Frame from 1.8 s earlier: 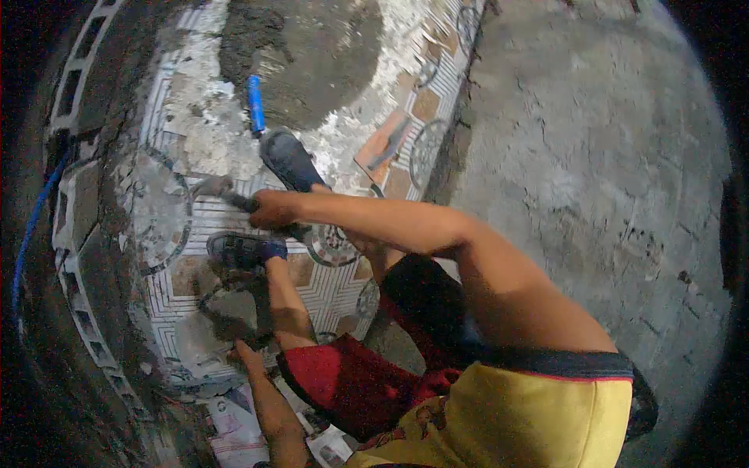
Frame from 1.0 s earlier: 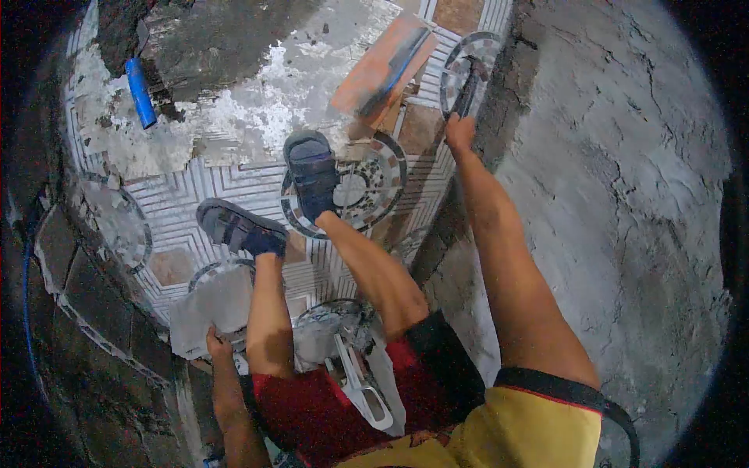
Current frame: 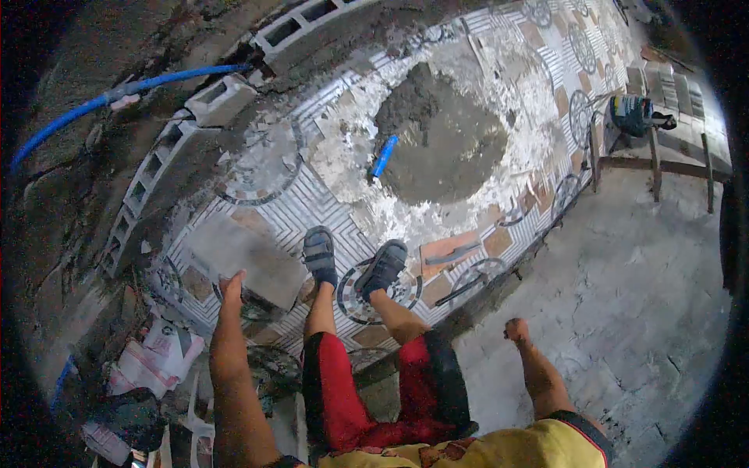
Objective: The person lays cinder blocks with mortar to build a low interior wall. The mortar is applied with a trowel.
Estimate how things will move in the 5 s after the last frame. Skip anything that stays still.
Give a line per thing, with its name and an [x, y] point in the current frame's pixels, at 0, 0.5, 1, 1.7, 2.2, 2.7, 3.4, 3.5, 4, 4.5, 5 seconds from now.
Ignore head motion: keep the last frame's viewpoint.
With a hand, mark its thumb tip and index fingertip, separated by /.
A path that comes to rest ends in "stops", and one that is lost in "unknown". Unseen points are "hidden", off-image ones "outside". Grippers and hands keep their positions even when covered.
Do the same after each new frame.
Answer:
gray three-hole cinder block: [245, 260] [282, 217] [510, 155] [559, 88] [527, 32] [523, 45] stops
blue-handled trowel: [389, 146] [389, 146] [389, 146] [389, 146] [389, 146] [389, 146] [389, 146] [389, 146] [445, 142] [451, 59] [490, 93]
left hand: [241, 270]/[231, 270] [314, 229]/[288, 214] [578, 146]/[560, 128] [568, 72]/[561, 77] [537, 66]/[538, 71] [573, 97]/[561, 96] [568, 131]/[556, 117] [562, 133]/[554, 122] [558, 134]/[551, 133] [561, 139]/[554, 133] [565, 141]/[558, 138]
right hand: [500, 333]/[503, 331] [429, 245]/[425, 240] [561, 191]/[548, 193] [602, 89]/[595, 78] [570, 41]/[563, 31] [560, 46]/[554, 41] [486, 112]/[483, 117] [426, 139]/[417, 145] [450, 154]/[451, 141] [459, 69]/[458, 61] [491, 101]/[494, 103]

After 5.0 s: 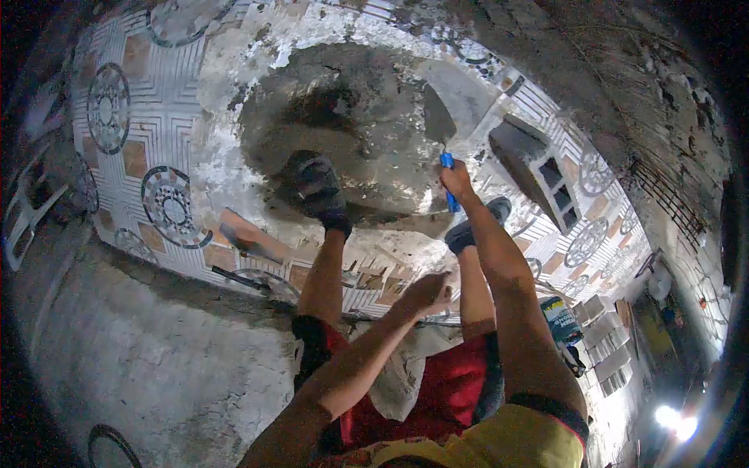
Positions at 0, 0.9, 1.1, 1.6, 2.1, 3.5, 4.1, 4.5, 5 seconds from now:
blue-handled trowel: [446, 159] [409, 124] [435, 156] [416, 175] [371, 136] [600, 162] [586, 109] [591, 137] [343, 59]
left hand: [447, 293]/[448, 281] [448, 283]/[448, 275] [448, 298]/[449, 287] [433, 307]/[430, 303] [438, 313]/[438, 303] [446, 287]/[444, 276] [437, 283]/[438, 282] [447, 268]/[451, 263] [457, 281]/[456, 270]
right hand: [435, 166]/[438, 172] [415, 135]/[421, 128] [426, 164]/[439, 160] [400, 175]/[407, 170] [361, 149]/[373, 144] [604, 175]/[605, 181] [588, 118]/[595, 113] [590, 146]/[597, 133] [358, 63]/[353, 57]

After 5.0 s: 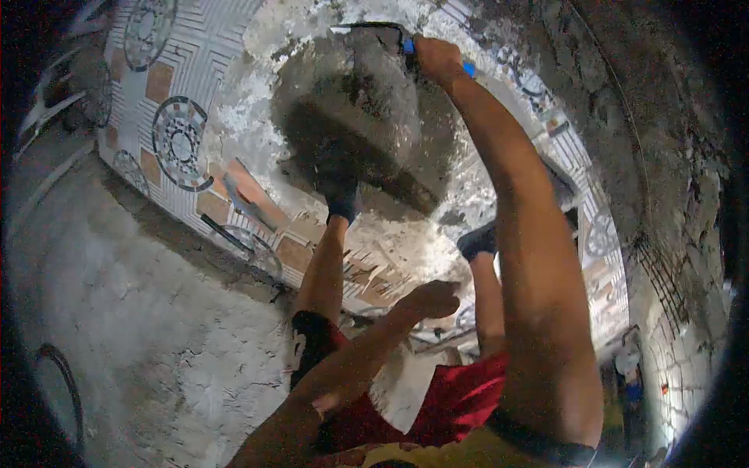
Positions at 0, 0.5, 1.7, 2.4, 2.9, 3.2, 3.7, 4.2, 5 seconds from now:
blue-handled trowel: [408, 46] [443, 113] [580, 208] [624, 219] [318, 140] [373, 144] [401, 175] [384, 105] [634, 228]
left hand: [453, 300]/[455, 289] [443, 312]/[445, 298] [436, 303]/[441, 298] [436, 300]/[443, 295] [403, 281]/[414, 276] [438, 324]/[449, 298] [419, 317]/[424, 309] [406, 310]/[417, 304] [436, 359]/[437, 355]
right hand: [424, 54]/[420, 47] [447, 124]/[453, 116] [574, 231]/[569, 224] [618, 227]/[626, 223] [318, 152]/[334, 133] [361, 149]/[374, 151] [390, 178]/[401, 177] [378, 108]/[383, 127] [629, 232]/[625, 238]

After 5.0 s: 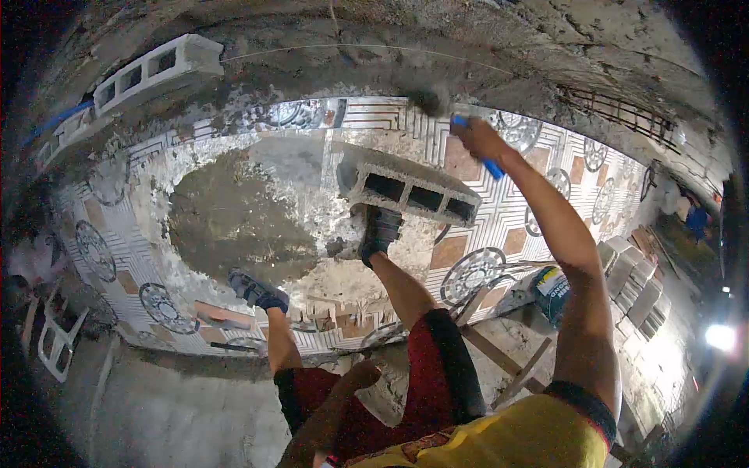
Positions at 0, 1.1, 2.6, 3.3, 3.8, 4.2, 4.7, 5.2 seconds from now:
blue-handled trowel: [459, 122] [319, 73] [331, 81] [323, 87] [458, 114] [464, 99] [319, 101] [310, 71]
left hand: [376, 365]/[380, 360] [412, 295]/[407, 294] [421, 285]/[416, 279] [413, 289]/[408, 284] [412, 280]/[418, 277] [418, 286]/[417, 283] [430, 290]/[415, 282] [417, 276]/[407, 273]
right hand: [452, 133]/[461, 140] [304, 87]/[311, 74] [325, 93]/[336, 84] [318, 78]/[318, 89] [451, 111]/[454, 122] [454, 105]/[466, 100] [319, 110]/[318, 100] [302, 75]/[303, 65]

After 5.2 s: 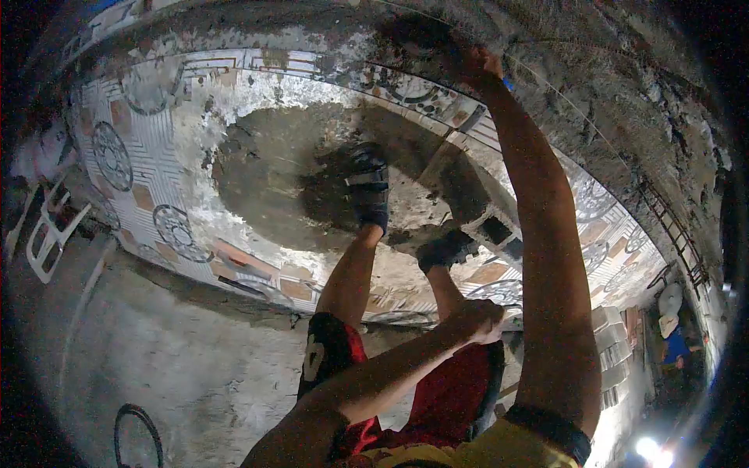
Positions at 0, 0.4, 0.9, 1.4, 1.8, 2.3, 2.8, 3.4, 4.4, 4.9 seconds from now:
blue-handled trowel: [465, 58] [495, 85] [600, 204] [601, 185] [529, 167] [511, 130] [528, 144] [476, 100] [426, 90] [405, 74]
left hand: [494, 330]/[488, 325] [491, 332]/[484, 322] [474, 328]/[483, 319] [479, 327]/[484, 322] [475, 333]/[474, 329] [482, 331]/[477, 326] [475, 322]/[479, 318] [475, 322]/[474, 320] [489, 323]/[490, 316] [484, 321]/[483, 315]
right hand: [454, 59]/[458, 47] [480, 81]/[483, 68] [592, 207]/[599, 202] [596, 187]/[607, 181] [518, 168]/[522, 165] [504, 120]/[500, 124] [517, 125]/[512, 131] [491, 67]/[479, 73] [416, 70]/[426, 54] [400, 56]/[392, 61]

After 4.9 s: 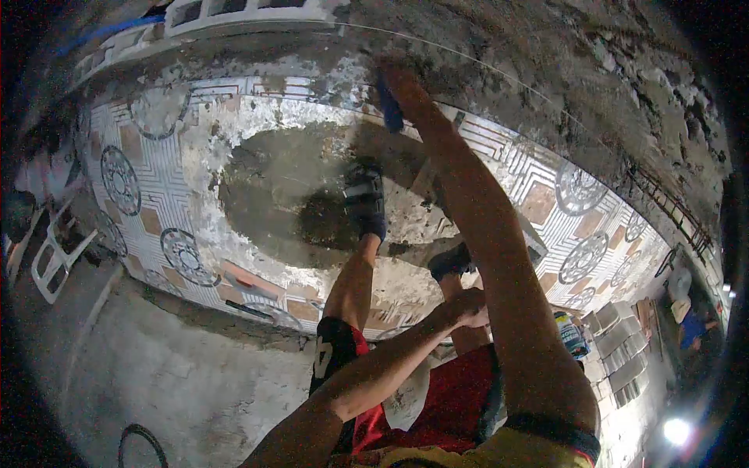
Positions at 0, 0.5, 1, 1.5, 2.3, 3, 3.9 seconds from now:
gray three-hole cinder block: [530, 240] [530, 240] [530, 240] [530, 240] [530, 240] [530, 240] [503, 227]
blue-handled trowel: [385, 85] [426, 92] [456, 88] [441, 118] [292, 184] [322, 149] [322, 149]
left hand: [487, 314]/[486, 309] [492, 316]/[493, 312] [486, 310]/[490, 310] [484, 310]/[483, 304] [488, 300]/[488, 294] [454, 264]/[455, 256] [471, 208]/[457, 189]
right hand: [380, 72]/[374, 78] [426, 75]/[417, 86] [456, 79]/[439, 80] [445, 98]/[437, 108] [307, 180]/[309, 176] outside [534, 252]/[533, 247]

